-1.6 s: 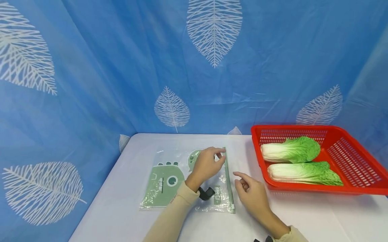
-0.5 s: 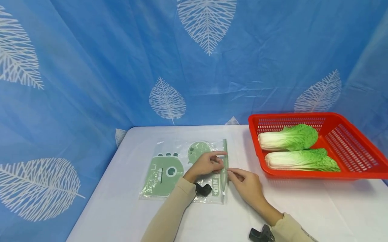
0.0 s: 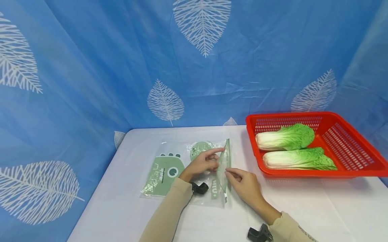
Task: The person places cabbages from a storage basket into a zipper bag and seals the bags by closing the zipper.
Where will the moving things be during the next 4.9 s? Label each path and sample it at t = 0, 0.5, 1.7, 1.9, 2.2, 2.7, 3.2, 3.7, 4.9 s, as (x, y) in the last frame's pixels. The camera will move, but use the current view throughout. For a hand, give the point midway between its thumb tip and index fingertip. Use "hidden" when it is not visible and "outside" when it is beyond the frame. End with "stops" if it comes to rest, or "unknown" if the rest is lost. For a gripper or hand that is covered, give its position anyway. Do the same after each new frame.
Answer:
clear zipper bag with green dinosaur print: (187, 170) (189, 167) (192, 161) (192, 159) (194, 160) (195, 161) (194, 160) (194, 160) (191, 159)
left hand: (223, 157) (218, 154) (209, 147) (209, 148) (204, 145) (206, 145) (208, 147) stops
right hand: (227, 173) (230, 167) (233, 166) (233, 166) (234, 167) (235, 167) (235, 167) (233, 166) (270, 147)

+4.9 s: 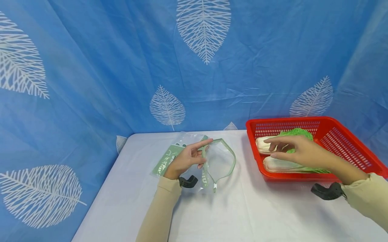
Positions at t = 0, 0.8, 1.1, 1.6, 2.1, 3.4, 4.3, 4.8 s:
clear zipper bag with green dinosaur print: (193, 163) (194, 162) (194, 162) (194, 161) (193, 162) (192, 162) (188, 161) (185, 161)
napa cabbage: (297, 165) (297, 164) (297, 165) (297, 163) (298, 159) (240, 143) (234, 171) (229, 174)
right hand: (270, 151) (278, 162) (276, 163) (277, 162) (279, 153) (230, 127) (223, 157) (219, 161)

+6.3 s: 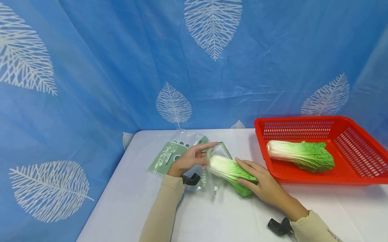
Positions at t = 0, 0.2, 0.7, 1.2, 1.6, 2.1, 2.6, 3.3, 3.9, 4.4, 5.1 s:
clear zipper bag with green dinosaur print: (190, 160) (191, 161) (194, 161) (196, 158) (195, 156) (190, 154) (188, 157) (191, 155) (212, 157) (211, 155) (210, 144)
napa cabbage: (234, 174) (234, 176) (235, 177) (233, 175) (227, 167) (219, 164) (214, 164) (212, 158) (215, 160) (214, 156) (210, 143)
left hand: (215, 153) (216, 154) (220, 157) (223, 158) (220, 155) (215, 149) (212, 147) (193, 134) (206, 138) (201, 137) (192, 123)
right hand: (239, 172) (238, 173) (237, 173) (236, 169) (230, 161) (220, 158) (214, 159) (242, 145) (231, 149) (232, 147) (228, 113)

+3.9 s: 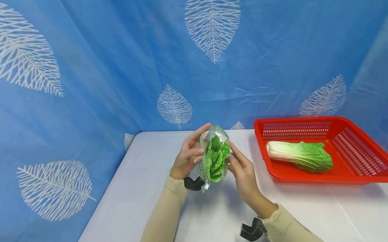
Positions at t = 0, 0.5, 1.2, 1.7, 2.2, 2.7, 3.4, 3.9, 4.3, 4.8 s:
clear zipper bag with green dinosaur print: (212, 156) (211, 154) (210, 143) (210, 139) (206, 125) (199, 126) (179, 151) (194, 159) (200, 163) (200, 164)
napa cabbage: (215, 159) (214, 155) (210, 143) (210, 143) (207, 131) (201, 131) (182, 153) (200, 161) (202, 167) (201, 170)
left hand: (207, 138) (201, 136) (193, 122) (189, 125) (182, 112) (175, 109) (177, 133) (213, 144) (231, 150) (229, 152)
right hand: (230, 148) (231, 146) (228, 113) (230, 107) (224, 90) (221, 95) (203, 133) (232, 156) (238, 164) (240, 167)

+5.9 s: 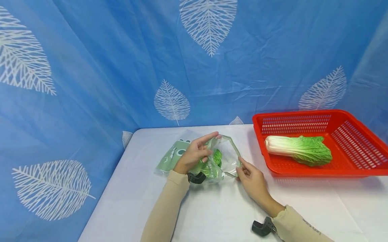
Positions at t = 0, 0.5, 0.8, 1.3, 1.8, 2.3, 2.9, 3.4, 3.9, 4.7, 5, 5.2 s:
napa cabbage: (299, 149) (299, 149) (299, 149) (299, 149) (299, 149) (298, 151) (297, 151) (297, 150) (297, 148) (259, 127) (236, 136) (234, 147)
right hand: (239, 164) (240, 162) (241, 166) (251, 149) (282, 128) (282, 136) (280, 144) (279, 144) (280, 140) (247, 116) (229, 121) (227, 131)

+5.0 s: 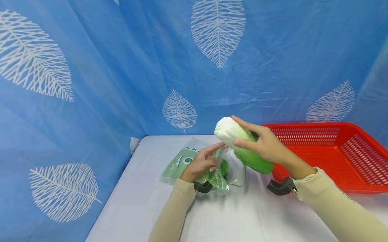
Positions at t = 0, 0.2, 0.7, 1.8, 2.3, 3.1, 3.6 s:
napa cabbage: (244, 145) (242, 156) (246, 174) (243, 177) (241, 175) (250, 183) (248, 181)
left hand: (224, 153) (224, 152) (224, 153) (223, 153) (227, 152) (229, 156) (233, 156)
right hand: (236, 130) (235, 140) (240, 158) (244, 175) (244, 174) (249, 175) (247, 171)

